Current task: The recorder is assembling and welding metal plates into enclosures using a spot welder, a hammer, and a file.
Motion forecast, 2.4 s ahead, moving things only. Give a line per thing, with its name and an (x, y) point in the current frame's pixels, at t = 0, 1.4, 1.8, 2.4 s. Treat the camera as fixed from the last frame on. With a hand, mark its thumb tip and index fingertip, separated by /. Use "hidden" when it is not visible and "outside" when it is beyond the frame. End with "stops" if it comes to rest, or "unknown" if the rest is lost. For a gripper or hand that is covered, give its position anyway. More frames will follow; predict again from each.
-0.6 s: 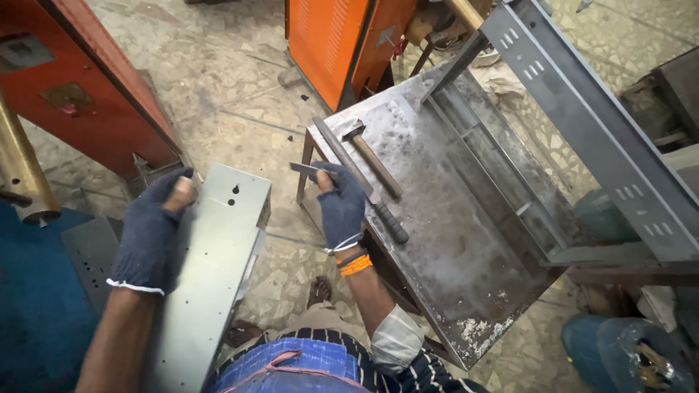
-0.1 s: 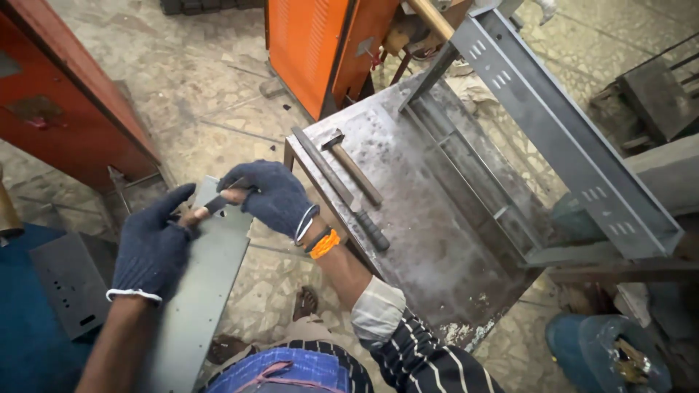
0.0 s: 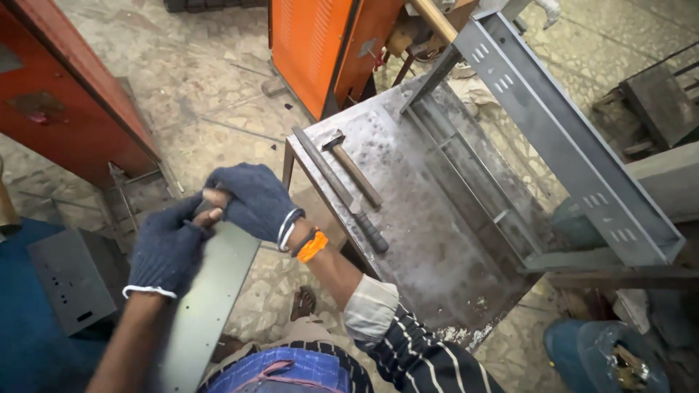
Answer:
light grey sheet metal enclosure with holes: (208, 293) (201, 277) (195, 277) (188, 284)
small flat metal block: (203, 207) (161, 175) (157, 177) (152, 182)
hammer with wooden handle: (352, 169) (282, 234) (267, 248) (261, 245)
left hand: (218, 213)/(207, 196) (164, 188)/(161, 194) (158, 192)/(163, 196) (151, 193)/(153, 199)
right hand: (208, 197)/(212, 189) (270, 214)/(267, 218) (271, 217)/(263, 225) (251, 219)/(248, 225)

